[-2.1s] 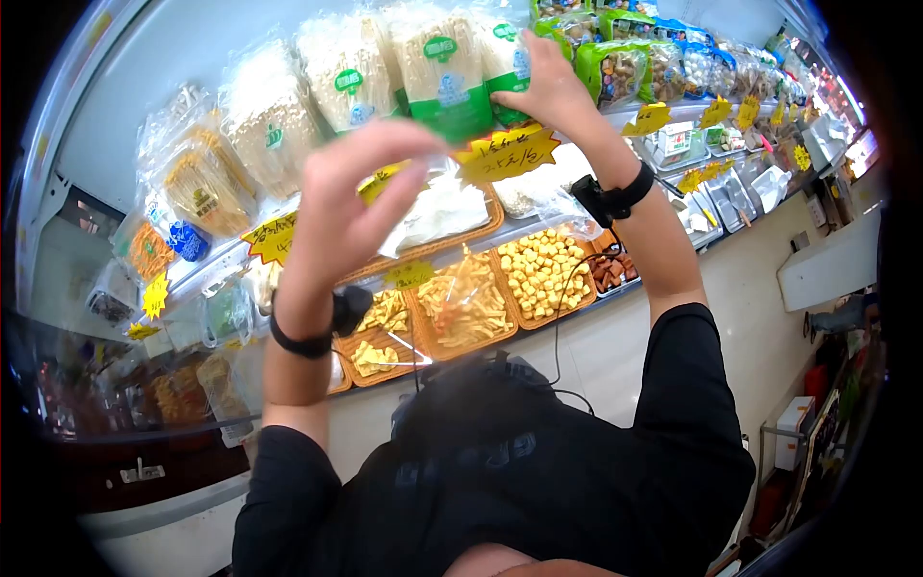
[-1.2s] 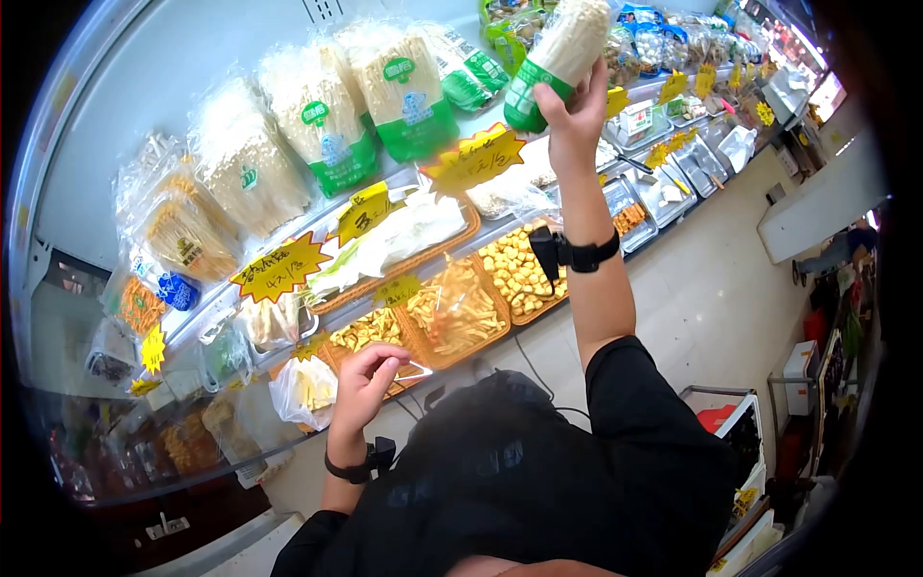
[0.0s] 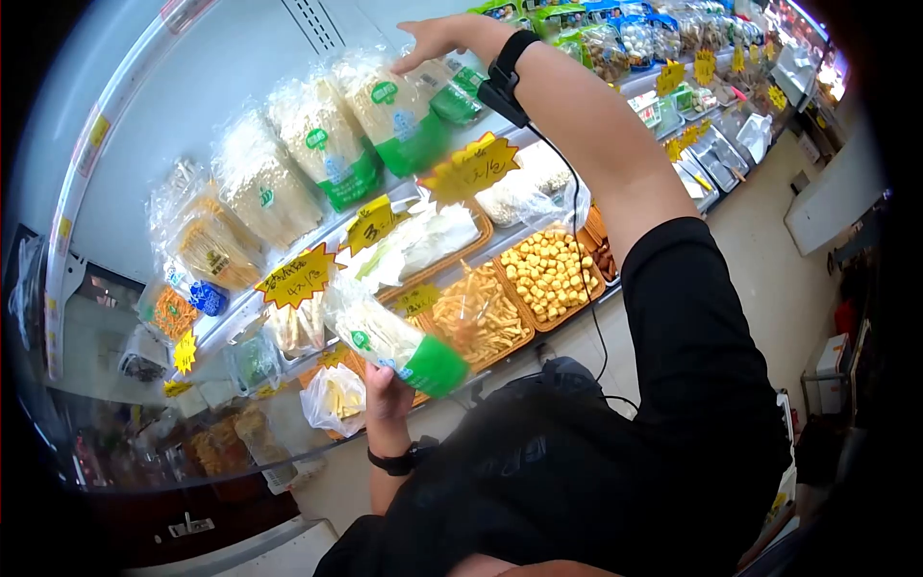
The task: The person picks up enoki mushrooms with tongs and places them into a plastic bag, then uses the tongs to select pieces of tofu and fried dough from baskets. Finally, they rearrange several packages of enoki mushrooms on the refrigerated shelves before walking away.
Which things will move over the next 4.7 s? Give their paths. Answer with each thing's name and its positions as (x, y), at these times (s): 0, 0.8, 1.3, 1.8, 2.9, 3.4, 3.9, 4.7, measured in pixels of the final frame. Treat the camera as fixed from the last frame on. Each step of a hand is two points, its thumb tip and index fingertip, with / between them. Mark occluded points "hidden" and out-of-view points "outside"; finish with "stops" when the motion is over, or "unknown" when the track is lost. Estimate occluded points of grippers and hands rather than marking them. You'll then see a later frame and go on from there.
green and clear enoki mushroom package: (394, 340) (462, 297) (448, 267) (492, 170) (425, 315) (441, 298) (464, 202) (452, 235)
green and clear enoki mushroom package: (456, 89) (476, 85) (476, 38) (518, 92) (431, 265) (454, 241) (486, 150) (421, 63)
green and clear enoki mushroom package: hidden (430, 58) (430, 58) (430, 58) (425, 82) (411, 86) hidden hidden
left hand: (387, 371)/(391, 326) (469, 327)/(450, 294) (424, 300)/(459, 237) (499, 196)/(478, 133) (396, 291)/(407, 231) (418, 280)/(440, 230) (467, 210)/(450, 176) (437, 264)/(423, 198)
right hand: (395, 71)/(397, 32) (455, 49)/(447, 43) (462, 1)/outside (492, 36)/(488, 31) (444, 85)/(404, 71) (437, 85)/(403, 74) (453, 41)/(424, 53) (406, 40)/(379, 19)

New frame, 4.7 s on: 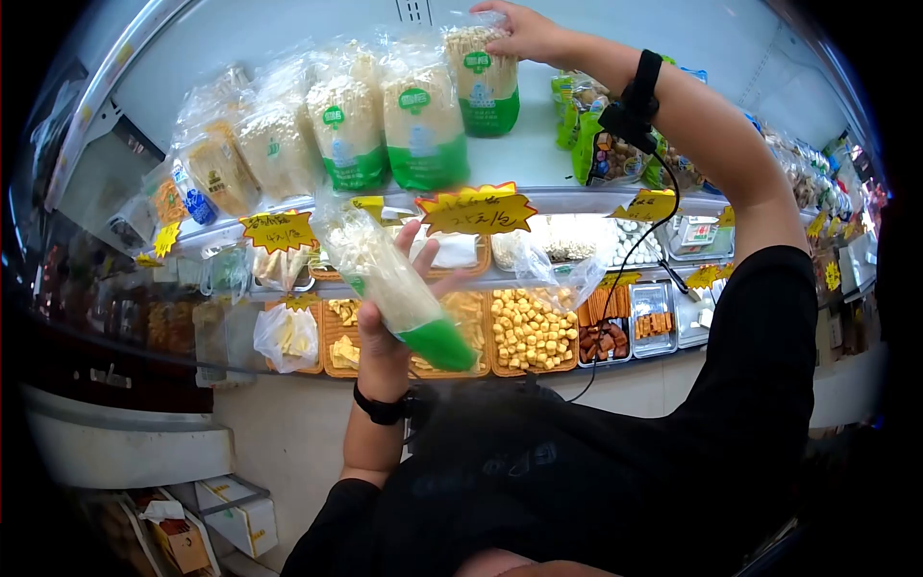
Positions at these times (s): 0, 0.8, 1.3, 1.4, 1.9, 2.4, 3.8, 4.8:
green and clear enoki mushroom package: (397, 286) (419, 258) (376, 278) (375, 279) (404, 280) (397, 282) (504, 97) (496, 116)
green and clear enoki mushroom package: (483, 78) (499, 103) (502, 106) (497, 95) (488, 86) (487, 88) (464, 101) hidden
left hand: (361, 311)/(394, 231) (391, 277)/(431, 227) (348, 303)/(386, 246) (348, 302)/(386, 245) (377, 299)/(409, 252) (369, 303)/(402, 258) (470, 238)/(455, 207) (479, 195)/(482, 179)
right hand: (480, 47)/(465, 13) (521, 99)/(488, 44) (496, 91)/(484, 52) (490, 73)/(480, 33) (485, 82)/(465, 34) (482, 85)/(470, 56) (515, 66)/(502, 54) (514, 93)/(487, 70)

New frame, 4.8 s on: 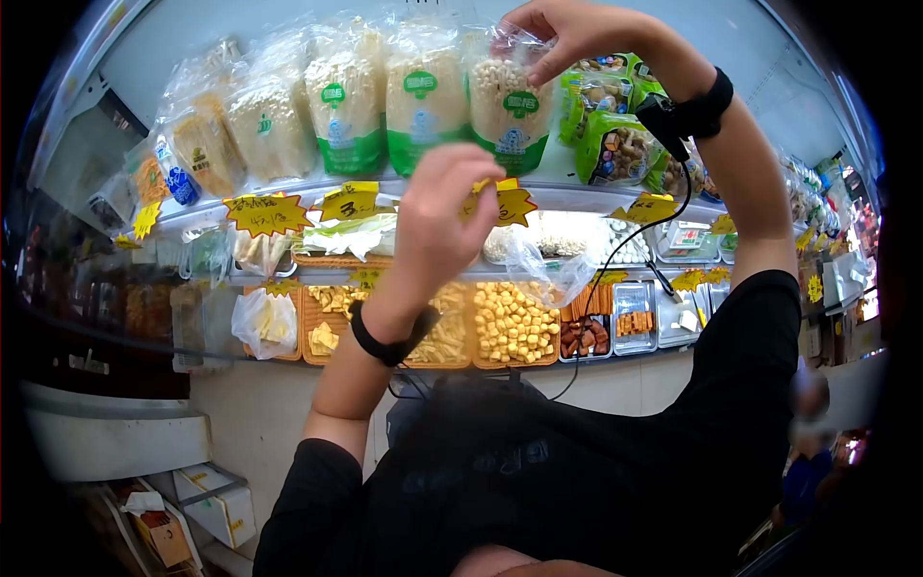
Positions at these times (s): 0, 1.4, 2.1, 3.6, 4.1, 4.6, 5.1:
left hand: (490, 188)/(495, 171) (520, 97)/(529, 28) (522, 74)/(537, 28) (504, 63)/(525, 17) (503, 58)/(511, 10) outside (365, 252)/(378, 245)
right hand: (534, 85)/(503, 59) (506, 42)/(488, 37) outside/(509, 21) outside/(505, 20) outside/(502, 13) outside/(519, 3) (734, 110)/(715, 85)

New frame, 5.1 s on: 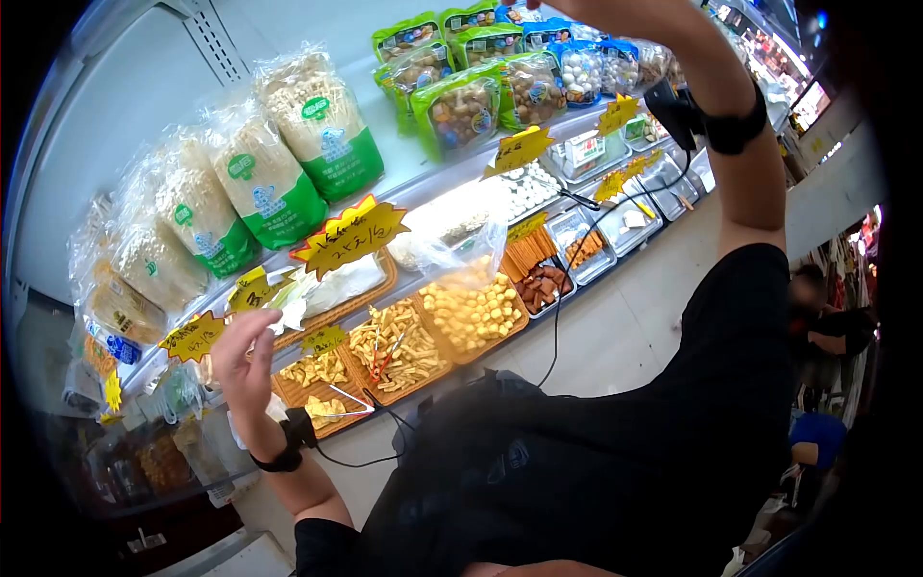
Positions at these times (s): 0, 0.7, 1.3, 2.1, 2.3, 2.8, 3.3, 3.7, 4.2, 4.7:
left hand: (271, 337)/(277, 326) (314, 431)/(320, 423) (319, 431)/(326, 427) (517, 376)/(519, 372) (617, 364)/(618, 359) (692, 337)/(691, 333) (702, 261)/(700, 261) (702, 220)/(701, 218) (684, 281)/(681, 280) (669, 344)/(662, 346)
right hand: (521, 13)/(495, 1) (393, 89)/(403, 69) (477, 280)/(489, 273) (634, 369)/(629, 360) (665, 381)/(660, 374) (710, 388)/(703, 384) (732, 318)/(728, 314) (741, 266)/(737, 258) (737, 252)/(731, 248) (708, 282)/(701, 278)

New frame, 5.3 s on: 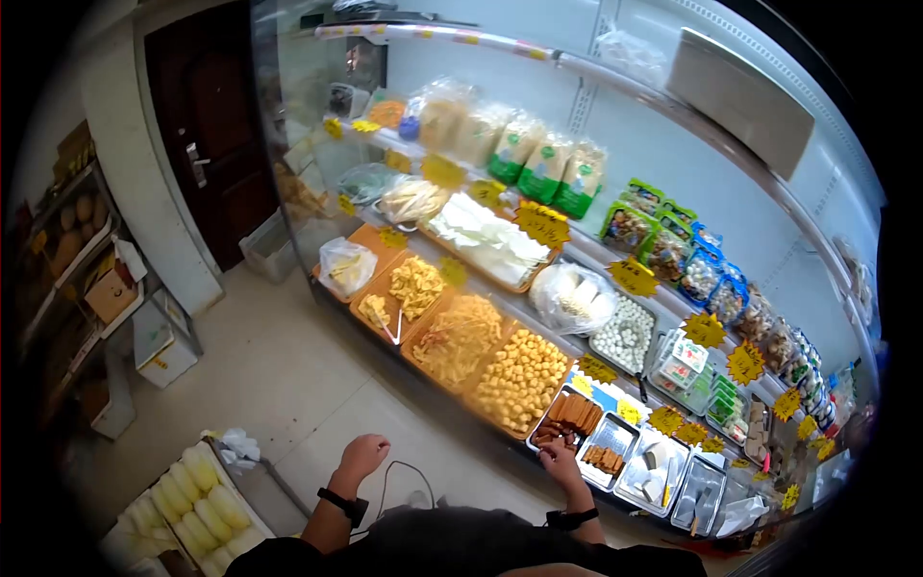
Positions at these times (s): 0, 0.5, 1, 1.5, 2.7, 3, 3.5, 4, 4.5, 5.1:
left hand: (388, 447)/(387, 446) (328, 426)/(328, 426) (292, 362)/(291, 364) (255, 335)/(257, 336) (393, 491)/(419, 490) (443, 531)/(454, 529) (454, 512)/(468, 510) (537, 299)/(539, 309) (542, 241)/(549, 242) (553, 262)/(551, 258)
right hand: (542, 454)/(542, 447) (432, 345)/(395, 286) (333, 189)/(292, 178) (285, 249)/(277, 252) (484, 456)/(482, 447) (514, 470)/(515, 462) (522, 466)/(519, 459) (566, 401)/(562, 398) (606, 309)/(600, 314) (613, 293)/(612, 293)

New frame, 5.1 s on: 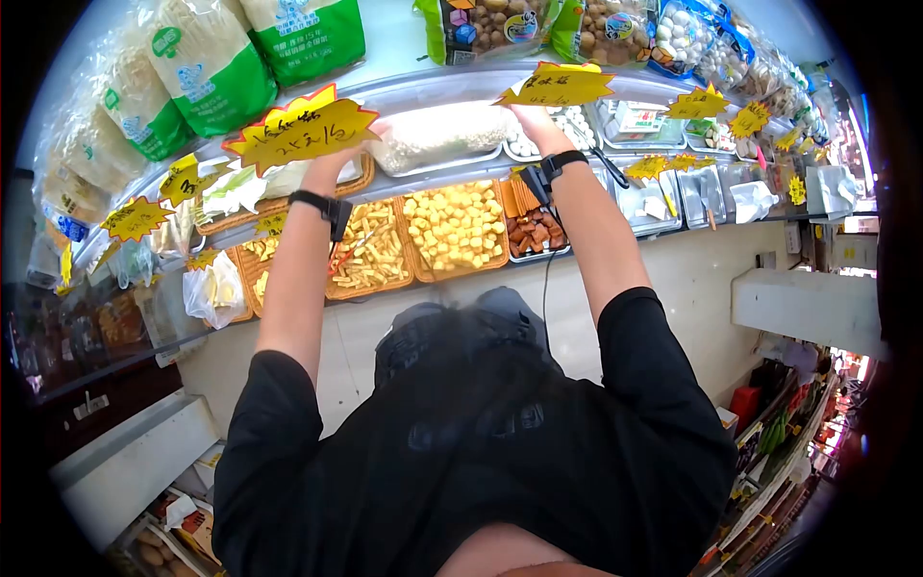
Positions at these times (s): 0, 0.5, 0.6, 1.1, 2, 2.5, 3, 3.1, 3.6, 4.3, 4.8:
left hand: (376, 122)/(366, 111) (330, 102)/(332, 99) (328, 103)/(331, 101) (368, 214)/(374, 211) (580, 313)/(574, 309) (646, 320)/(642, 317) (690, 279)/(688, 278) (701, 274)/(699, 272) (732, 271)/(728, 269) (779, 282)/(776, 281) (803, 262)/(802, 262)
right hand: (502, 82)/(498, 79) (491, 96)/(497, 83) (487, 99)/(491, 87) (577, 243)/(568, 236) (664, 380)/(661, 375) (666, 407)/(664, 402) (724, 354)/(721, 349) (732, 349)/(730, 343) (737, 366)/(736, 360) (779, 354)/(776, 354) (803, 314)/(802, 312)

